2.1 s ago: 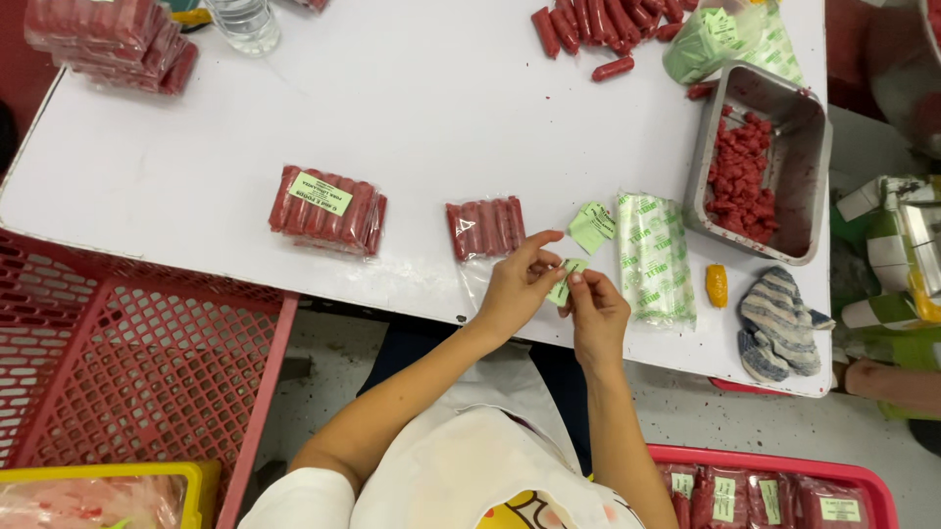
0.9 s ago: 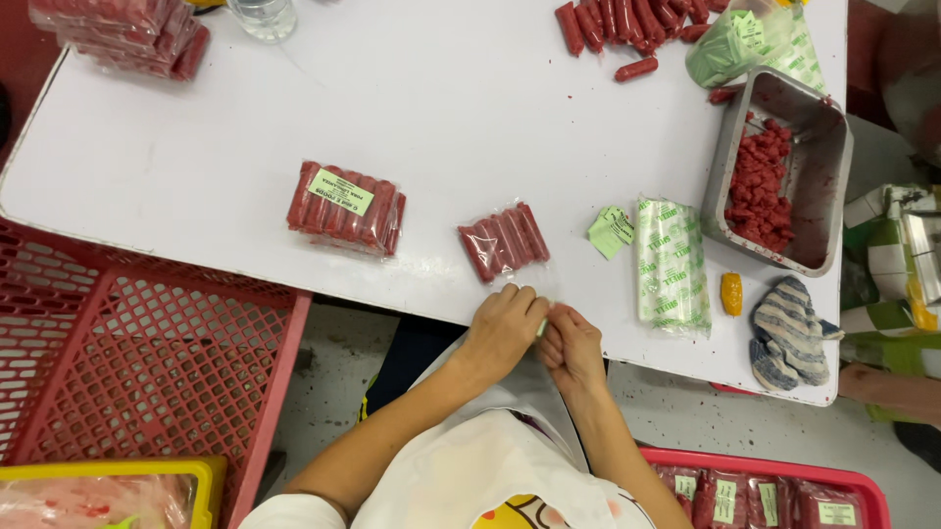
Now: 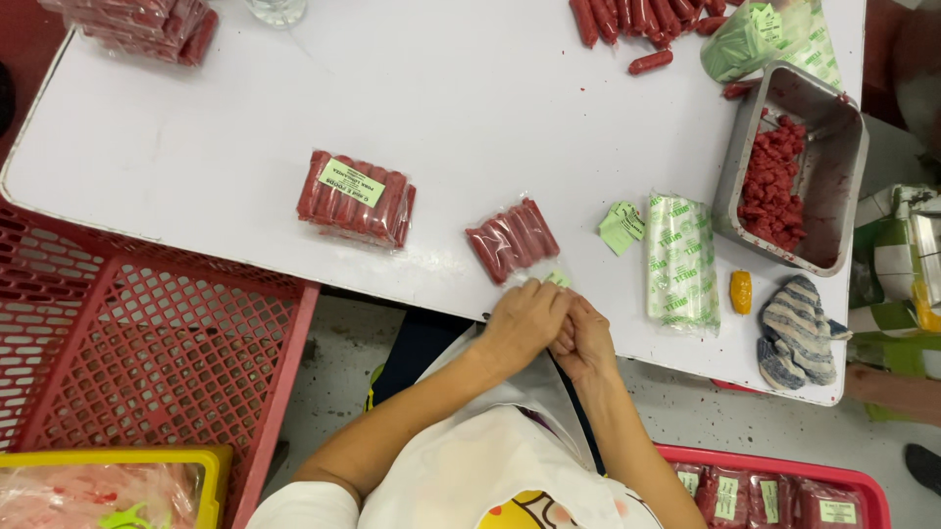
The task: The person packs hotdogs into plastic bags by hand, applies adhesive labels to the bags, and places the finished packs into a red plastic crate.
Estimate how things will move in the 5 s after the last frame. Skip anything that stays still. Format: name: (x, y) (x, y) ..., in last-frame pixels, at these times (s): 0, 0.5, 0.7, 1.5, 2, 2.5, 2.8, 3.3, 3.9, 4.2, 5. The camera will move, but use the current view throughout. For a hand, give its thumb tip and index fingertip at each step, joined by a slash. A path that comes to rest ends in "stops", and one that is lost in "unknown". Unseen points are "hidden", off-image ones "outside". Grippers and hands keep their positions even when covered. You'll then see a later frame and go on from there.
clear bag of hotdogs: (515, 245) (532, 273) (537, 274) (543, 234) (491, 257) (532, 251) (469, 242) (347, 213) (356, 197) (328, 184) (95, 73)
green paper label: (556, 279) (538, 279) (542, 277) hidden hidden hidden (472, 233) (341, 199) (350, 182) (321, 171) (76, 55)
stack of hotdog packs: (357, 198) (357, 198) (357, 198) (357, 198) (357, 198) (357, 198) (357, 198) (357, 198) (356, 230) (332, 219) (124, 107)
left hand: (560, 301)/(559, 300) (522, 304)/(529, 282) (524, 289)/(523, 286) (514, 235)/(505, 233) (500, 239)/(489, 228) (502, 249)/(505, 226) (453, 213)/(426, 160) (317, 165)/(298, 152) (322, 179)/(294, 160) (332, 199)/(287, 161) (89, 76)/(8, 25)
right hand: (558, 294)/(559, 300) (550, 278)/(547, 279) (577, 307)/(565, 284) (560, 242)/(575, 208) (506, 280)/(504, 259) (542, 264)/(554, 230) (483, 247)/(505, 202) (358, 195)/(373, 175) (393, 190)/(416, 177) (336, 182)/(363, 159) (313, 201)/(297, 186)

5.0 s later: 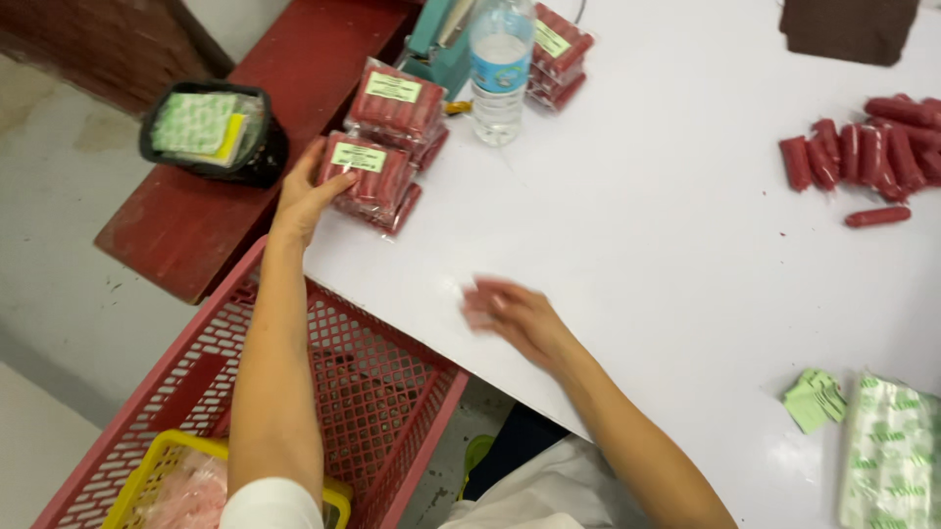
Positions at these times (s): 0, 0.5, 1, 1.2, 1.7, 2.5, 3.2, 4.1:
clear plastic bag: hidden hidden hidden hidden hidden hidden outside (712, 384)
left hand: (361, 175)/(324, 133) (379, 179)/(344, 184) (581, 309)/(585, 298) outside outside outside outside (714, 435)/(721, 432)
right hand: (496, 302)/(483, 282) outside/(782, 523) outside outside outside outside outside outside

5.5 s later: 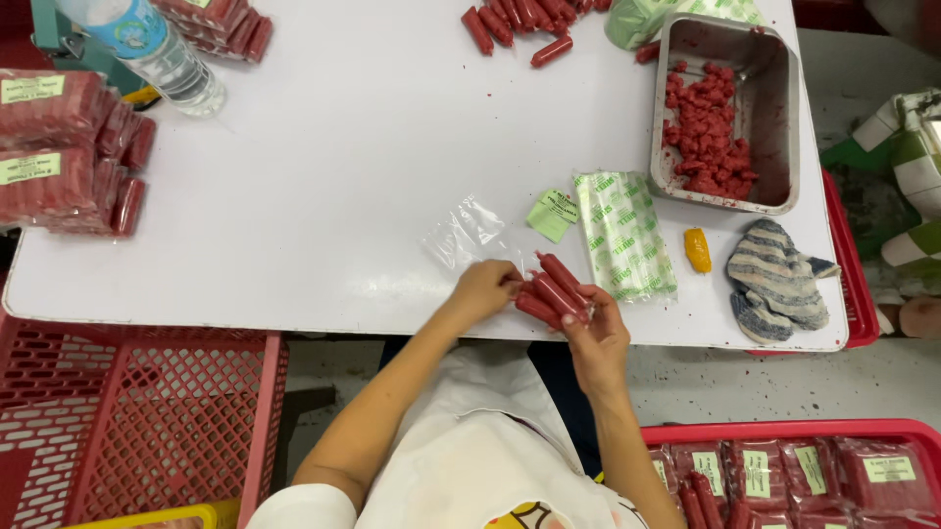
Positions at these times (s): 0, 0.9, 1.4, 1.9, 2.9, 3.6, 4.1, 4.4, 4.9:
clear plastic bag: (473, 241) (476, 232) (485, 266) (484, 265) (489, 293) (481, 290) (470, 277) (457, 274) (437, 258)
handful of red hotdogs: (554, 291) (492, 237) (485, 265) (480, 264) (473, 285) (468, 282) (466, 276) (454, 273) (431, 251)
single red hotdog: hidden hidden hidden hidden hidden (721, 494) (479, 281) (461, 278) hidden
left hand: (516, 286)/(517, 284) (515, 265)/(517, 259) (555, 296)/(556, 284) (456, 272)/(457, 254) (455, 270)/(441, 255) (433, 270)/(428, 262) (442, 283)/(439, 262) (437, 276)/(437, 250) (452, 295)/(453, 275)
right hand: (561, 313)/(580, 289) (511, 264)/(513, 245) (516, 312)/(504, 289) (499, 283)/(504, 253) (551, 319)/(541, 308) (710, 502)/(730, 498) (492, 297)/(503, 293) (468, 293)/(472, 289) (459, 294)/(459, 253)

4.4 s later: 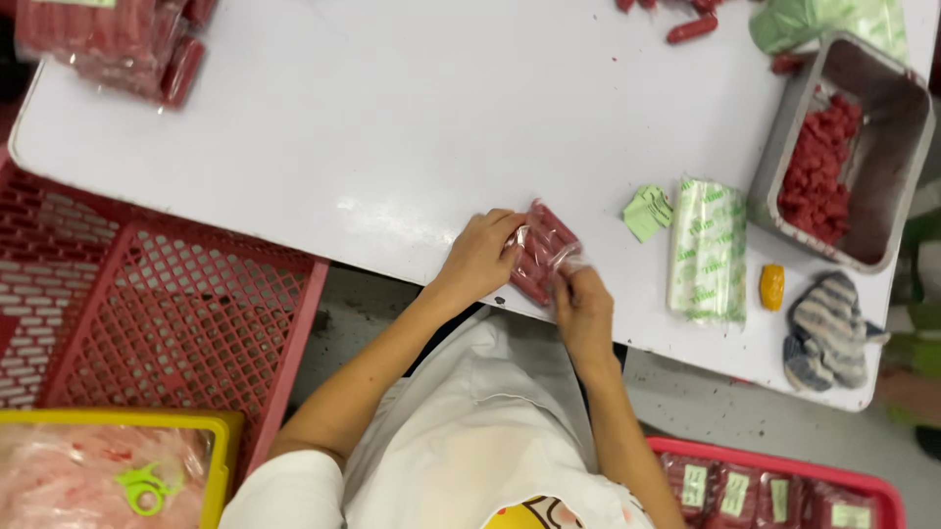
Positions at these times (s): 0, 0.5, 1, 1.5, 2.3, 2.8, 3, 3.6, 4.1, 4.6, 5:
clear plastic bag: (544, 253) (531, 230) (514, 236) (521, 224) (536, 211) (536, 211) (536, 211) (536, 213) (533, 234) (542, 253) (522, 252)
handful of red hotdogs: (543, 251) (530, 223) (512, 227) (518, 215) (535, 200) (535, 200) (535, 200) (535, 199) (527, 226) (541, 249) (518, 247)
green paper label: hidden hidden hidden hidden (660, 197) (635, 228) (645, 245) (557, 337) (551, 248) (547, 255) (545, 254)
plain green paper label: (647, 215) (647, 215) (647, 215) (647, 215) (649, 193) (638, 216) (637, 224) stops
left hand: (522, 249)/(528, 221) (546, 277)/(554, 257) (514, 303)/(517, 300) (547, 260)/(554, 234) (598, 293)/(608, 291) (613, 264)/(624, 229) (564, 294)/(576, 267) (549, 286)/(557, 272) (581, 299)/(579, 289) (525, 287)/(533, 263) (590, 262)/(595, 258)
right hand: (554, 276)/(559, 273) (540, 274)/(559, 233) (514, 266)/(526, 221) (572, 277)/(572, 248) (648, 219)/(651, 224) (640, 235)/(644, 240) (658, 255)/(652, 260) (566, 315)/(564, 329) (567, 250)/(559, 264) (567, 257)/(561, 260) (561, 330)/(556, 314)

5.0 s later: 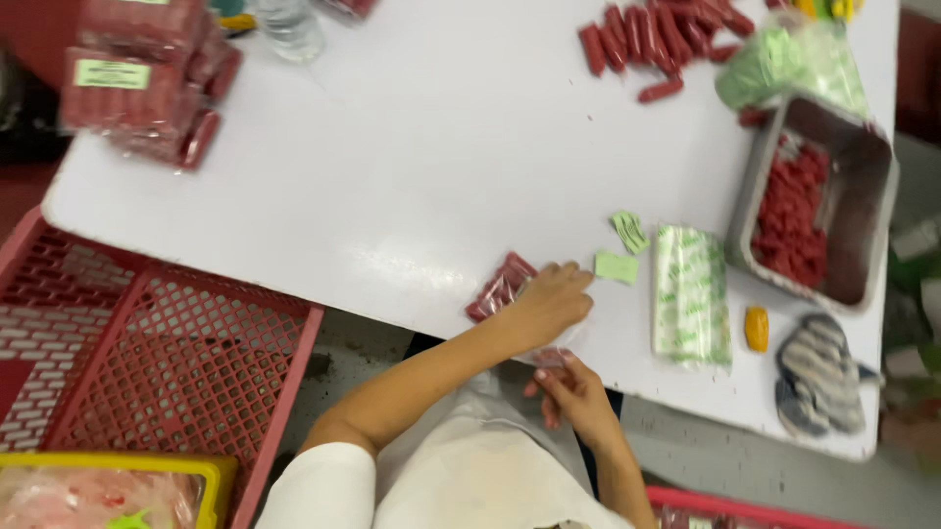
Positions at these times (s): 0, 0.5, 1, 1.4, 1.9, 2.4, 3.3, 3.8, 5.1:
clear plastic bag: (507, 294) (524, 289) (515, 287) (527, 268) (342, 205) (137, 79) (134, 79) (132, 89) (132, 89)
handful of red hotdogs: (503, 289) (520, 296) (511, 288) (527, 268) (344, 207) (140, 82) (136, 83) (131, 92) (131, 92)
green paper label: (523, 297) (518, 296) (448, 260) (393, 232) (326, 198) (110, 59) (120, 57) (125, 69) (125, 69)
left hand: (571, 303)/(575, 299) (529, 267)/(513, 259) (494, 280)/(483, 282) (501, 295)/(492, 261) (294, 202)/(261, 171) (103, 68)/(77, 43) (90, 41)/(107, 68) (66, 75)/(57, 84) (724, 367)/(726, 368)
right hand: (542, 371)/(538, 354) (555, 270)/(577, 240) (507, 324)/(529, 308) (522, 282)/(528, 246) (357, 225)/(370, 168) (172, 91)/(173, 75) (149, 93)/(185, 90) (373, 240)/(363, 222) outside

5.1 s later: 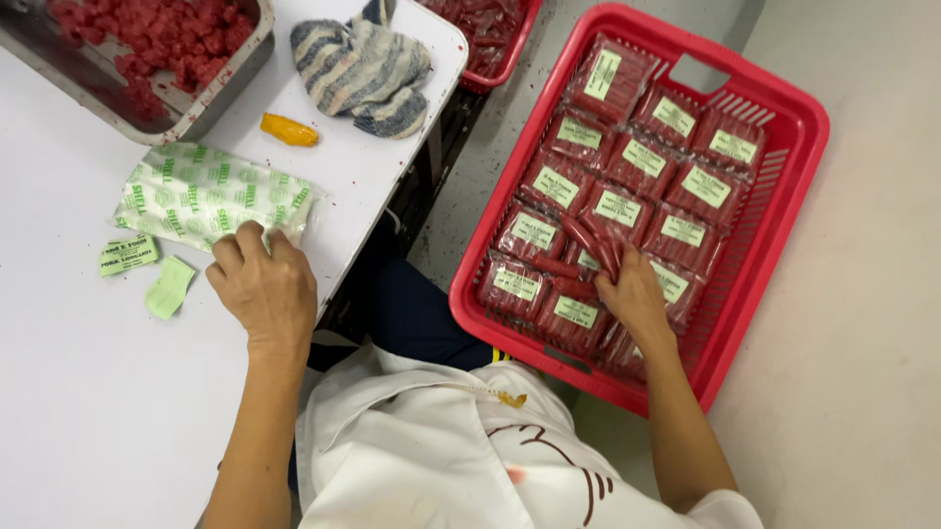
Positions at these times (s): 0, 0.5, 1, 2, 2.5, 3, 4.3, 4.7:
clear plastic bag: hidden (291, 260) (26, 392) (136, 362) (112, 393) (160, 379) (188, 406) (185, 412)
handful of red hotdogs: (595, 247) (594, 222) (583, 262) (209, 363) (244, 341) (229, 357) (223, 386) (181, 415)
left hand: (274, 242)/(276, 239) (259, 307)/(261, 296) (78, 402)/(89, 408) (223, 368)/(226, 362) (208, 403)/(202, 405) (239, 369)/(236, 360) (221, 387)/(222, 382) (167, 444)/(140, 429)
right hand: (602, 277)/(627, 247) (572, 235)/(592, 207) (591, 274)/(581, 242) (226, 366)/(203, 328) (256, 336)/(246, 311) (245, 365)/(227, 343) (274, 363)/(253, 362) (234, 396)/(184, 390)

